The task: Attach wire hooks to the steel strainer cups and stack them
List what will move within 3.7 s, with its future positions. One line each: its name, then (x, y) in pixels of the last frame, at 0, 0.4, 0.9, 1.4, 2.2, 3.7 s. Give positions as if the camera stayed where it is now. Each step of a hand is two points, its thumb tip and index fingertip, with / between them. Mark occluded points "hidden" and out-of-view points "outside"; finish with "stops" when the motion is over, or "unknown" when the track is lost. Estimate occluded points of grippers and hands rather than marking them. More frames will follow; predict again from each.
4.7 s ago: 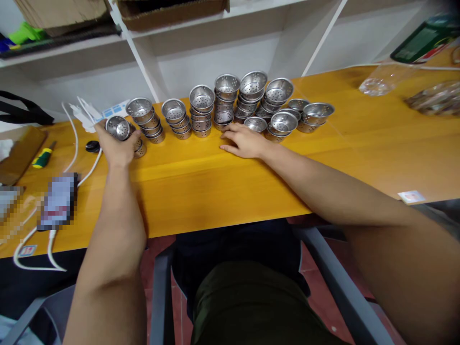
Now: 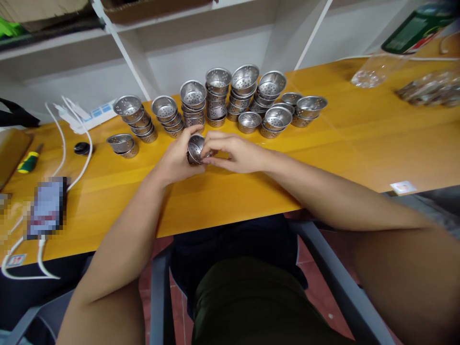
perforated steel strainer cup: (197, 149) (195, 147) (176, 147) (177, 147) (175, 139) (175, 139)
perforated steel strainer cup: (120, 142) (120, 142) (120, 142) (120, 142) (114, 133) (201, 148)
left hand: (205, 167)/(203, 127) (209, 164)/(203, 129) (189, 158)/(180, 134) (189, 161)/(183, 133) (138, 135)/(100, 123) (215, 169)/(207, 140)
right hand: (203, 164)/(205, 163) (199, 158)/(204, 158) (243, 153)/(244, 155) (238, 147)/(233, 143) (199, 186)/(181, 167) (208, 164)/(211, 160)

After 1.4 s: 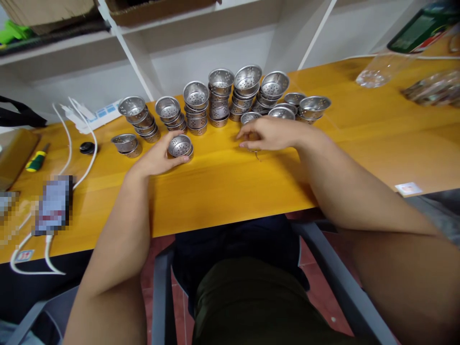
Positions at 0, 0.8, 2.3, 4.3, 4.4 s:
perforated steel strainer cup: (124, 142) (119, 133) (204, 148) (176, 131) (176, 131)
perforated steel strainer cup: (133, 151) (133, 151) (133, 151) hidden (78, 104)
left hand: (191, 161)/(185, 133) (141, 134)/(104, 123) (217, 169)/(209, 140) unknown
right hand: (240, 146)/(235, 143) (201, 185)/(183, 167) (210, 163)/(213, 159) (231, 137)/(230, 137) (229, 134)/(223, 131)

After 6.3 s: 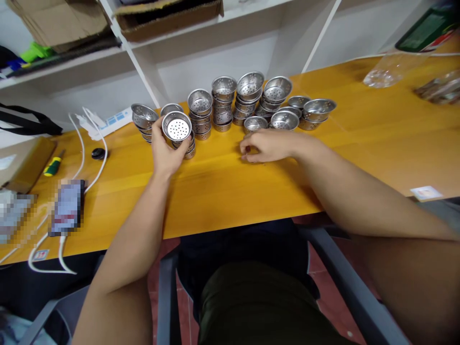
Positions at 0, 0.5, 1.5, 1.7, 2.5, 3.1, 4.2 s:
perforated steel strainer cup: (176, 127) (181, 132) (193, 135) (190, 134) (189, 134) hidden hidden
perforated steel strainer cup: (144, 114) (144, 114) (144, 114) (144, 114) (130, 106) (206, 145) (185, 125)
left hand: (193, 139)/(166, 117) (195, 145)/(172, 123) (201, 144)/(186, 125) (200, 145)/(182, 122) (146, 122)/(114, 104) (217, 165)/(207, 128) (197, 138)/(172, 113)
right hand: (240, 160)/(243, 157) (231, 156)/(231, 151) (211, 165)/(196, 138) (211, 169)/(195, 137) (213, 163)/(202, 127) (217, 163)/(206, 159) (229, 151)/(234, 149)

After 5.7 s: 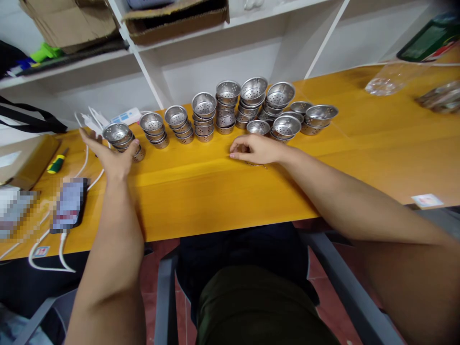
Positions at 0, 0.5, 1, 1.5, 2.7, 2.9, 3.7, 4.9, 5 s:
perforated steel strainer cup: (152, 123) (154, 121) (154, 128) (209, 142) (219, 147) (218, 146) (218, 143) (221, 156) (221, 156)
perforated steel strainer cup: hidden hidden (160, 140) hidden (201, 154) (200, 153) (199, 152) (205, 143) (207, 147)
left hand: (136, 144)/(86, 119) (169, 135)/(146, 117) (162, 152)/(149, 126) (210, 165)/(202, 132) (223, 164)/(217, 144) (222, 163)/(215, 142) (219, 161)/(211, 136) (215, 161)/(204, 131) (214, 163)/(209, 135)
right hand: (229, 158)/(231, 156) (229, 156)/(230, 155) (228, 156)/(229, 155) (219, 158)/(207, 138) (221, 160)/(226, 156) (221, 158)/(226, 156) (237, 161)/(236, 149) (220, 151)/(208, 142) (220, 158)/(206, 157)

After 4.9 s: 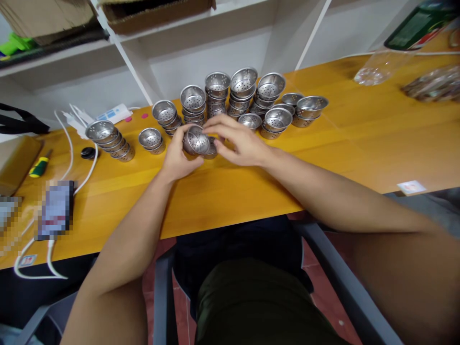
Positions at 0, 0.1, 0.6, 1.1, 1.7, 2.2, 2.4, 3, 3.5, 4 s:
perforated steel strainer cup: (195, 140) (198, 144) (201, 143) (196, 131) (208, 142) (208, 142) (211, 143) (209, 142) stops
left hand: (207, 158)/(195, 127) (206, 160)/(199, 131) (211, 162)/(203, 133) (206, 150)/(191, 125) (213, 156)/(203, 136) (211, 157)/(205, 132) (213, 161)/(209, 132) (214, 161)/(206, 131) (212, 160)/(205, 135) (212, 161)/(206, 138)
right hand: (212, 147)/(198, 138) (212, 154)/(197, 154) (205, 156)/(213, 157) (225, 147)/(234, 143) (211, 152)/(207, 135) (210, 153)/(208, 135) (209, 158)/(206, 136) (210, 156)/(204, 136) (205, 156)/(202, 132) (206, 156)/(200, 132)

